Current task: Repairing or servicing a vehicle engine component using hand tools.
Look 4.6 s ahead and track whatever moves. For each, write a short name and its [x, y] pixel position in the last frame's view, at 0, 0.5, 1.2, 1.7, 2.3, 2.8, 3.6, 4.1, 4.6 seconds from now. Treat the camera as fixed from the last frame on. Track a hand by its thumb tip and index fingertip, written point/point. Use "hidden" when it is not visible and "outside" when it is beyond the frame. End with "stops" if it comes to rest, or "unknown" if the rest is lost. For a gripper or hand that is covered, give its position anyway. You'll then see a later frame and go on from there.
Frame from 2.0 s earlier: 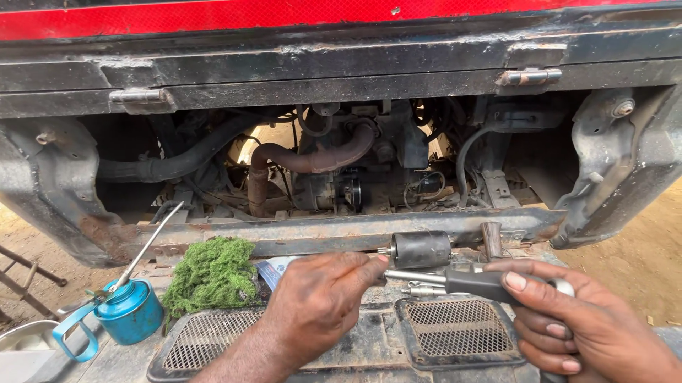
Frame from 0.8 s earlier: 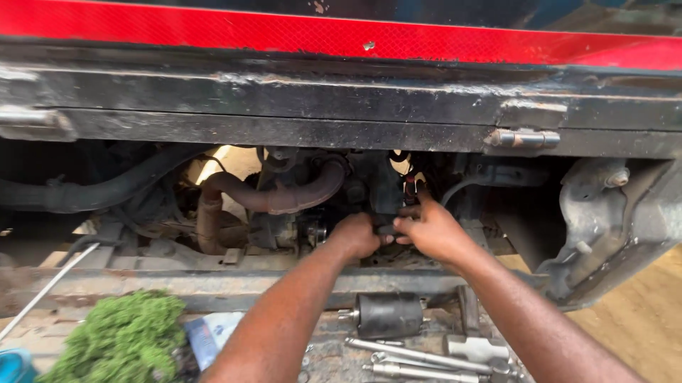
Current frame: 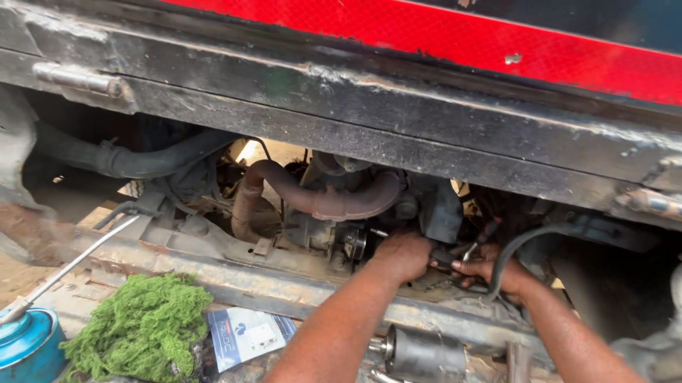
red-tipped ratchet wrench with black-handled socket extension: [452, 261] [443, 249] [444, 249] [447, 252] [444, 248] stops
left hand: [434, 265]/[431, 255] [419, 256]/[420, 244] [418, 253]/[414, 242] [416, 251]/[412, 241] [414, 251]/[411, 242] [420, 254]/[412, 242] [415, 249]/[411, 240] [415, 247]/[412, 234] [403, 253]/[405, 228]
right hand: [453, 266]/[455, 261] [451, 248]/[446, 244] [443, 264]/[442, 250] [463, 251]/[458, 244] [457, 254]/[455, 249] [452, 243]/[448, 240] [449, 257]/[451, 258] [448, 261]/[449, 260] [444, 260]/[445, 261]

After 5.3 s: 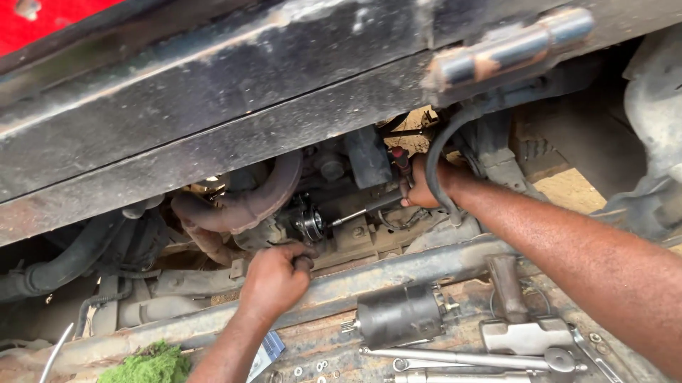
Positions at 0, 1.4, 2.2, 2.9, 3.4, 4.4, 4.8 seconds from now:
red-tipped ratchet wrench with black-handled socket extension: [392, 197] [384, 198] [394, 195] [394, 196] [394, 199] [398, 195] [405, 192]
left hand: [301, 261]/[314, 253] [402, 242]/[398, 223] [408, 240]/[410, 236] [405, 244]/[409, 243] [405, 246]/[409, 241] [401, 243]/[403, 234] [382, 207]/[381, 203]
right hand: [403, 203]/[410, 194] [400, 201]/[385, 192] [402, 202]/[397, 190] [403, 202]/[399, 191] [404, 204]/[400, 193] [400, 186]/[412, 173] [403, 179]/[408, 171]

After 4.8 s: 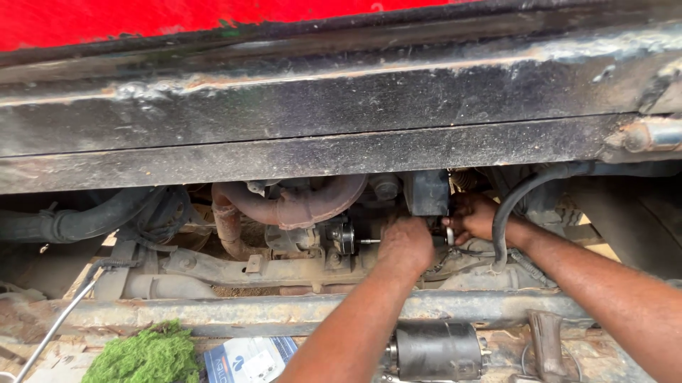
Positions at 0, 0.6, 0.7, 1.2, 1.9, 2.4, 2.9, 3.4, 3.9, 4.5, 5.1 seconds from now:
left hand: [425, 243]/[420, 239] [425, 225]/[422, 224] [423, 222]/[421, 221] [423, 228]/[420, 227] [431, 231]/[426, 228] [432, 236]/[429, 224] [436, 230]/[430, 223] [441, 228]/[435, 225] [429, 222]/[426, 221] [422, 217]/[421, 218] [421, 220]/[419, 222]
right hand: [443, 221]/[445, 214] [449, 224]/[449, 205] [451, 227]/[451, 203] [450, 231]/[452, 204] [449, 219]/[447, 207] [452, 217]/[454, 211] [452, 216]/[452, 206] [455, 248]/[453, 231] [445, 235]/[444, 220] [453, 246]/[460, 234] [446, 203]/[440, 194]

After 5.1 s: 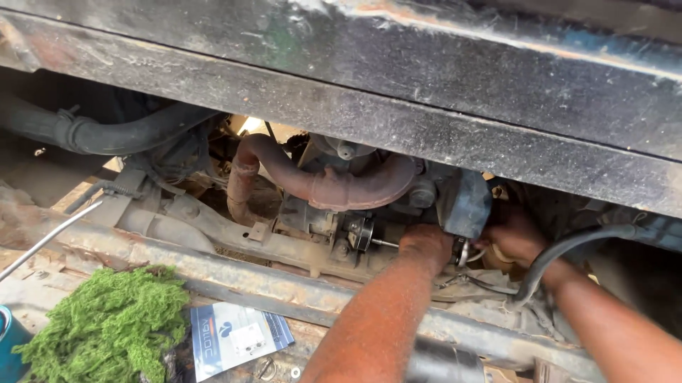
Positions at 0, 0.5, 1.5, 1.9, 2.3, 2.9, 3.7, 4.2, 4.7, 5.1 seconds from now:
left hand: [442, 241]/[437, 242] [444, 244]/[438, 245] [439, 250]/[434, 246] [442, 246]/[436, 246] [439, 250]/[433, 251] [437, 250]/[434, 247] [436, 241]/[433, 243] [436, 244]/[431, 244] [435, 244]/[433, 241] [435, 255]/[431, 247]
right hand: [473, 232]/[469, 222] [473, 227]/[469, 223] [482, 239]/[480, 231] [478, 276]/[469, 262] [483, 254]/[476, 252] [477, 237]/[470, 224] [477, 264]/[474, 258] [488, 266]/[484, 254] [482, 266]/[481, 252] [479, 259]/[474, 249]

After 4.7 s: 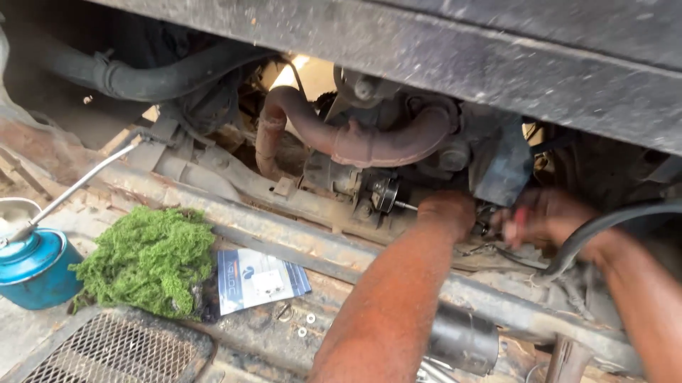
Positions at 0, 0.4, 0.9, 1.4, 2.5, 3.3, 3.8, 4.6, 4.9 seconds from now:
left hand: [464, 217]/[462, 214] [463, 228]/[459, 220] [464, 221]/[462, 217] [466, 216]/[463, 216] [465, 231]/[461, 219] [461, 232]/[457, 217] [462, 232]/[456, 217] [457, 240]/[453, 221] [458, 233]/[453, 219]
right hand: [514, 242]/[514, 228] [512, 235]/[506, 224] [504, 241]/[505, 224] [509, 246]/[512, 230] [508, 244]/[502, 229] [509, 222]/[511, 218] [506, 232]/[498, 225] [510, 207]/[502, 196] [514, 190]/[509, 184]

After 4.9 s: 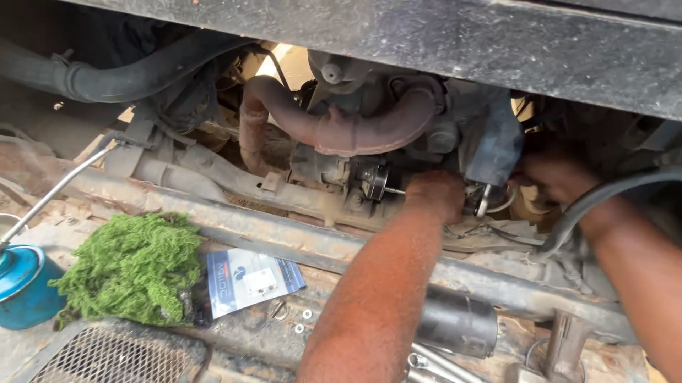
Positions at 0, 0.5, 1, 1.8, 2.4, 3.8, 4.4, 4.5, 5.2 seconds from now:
right hand: [506, 164]/[501, 158] [507, 163]/[510, 159] [498, 165]/[493, 167] [492, 161]/[492, 161] [507, 203]/[499, 191] [502, 183]/[504, 185] [495, 179]/[494, 172] [502, 203]/[503, 191] [505, 197]/[509, 188]

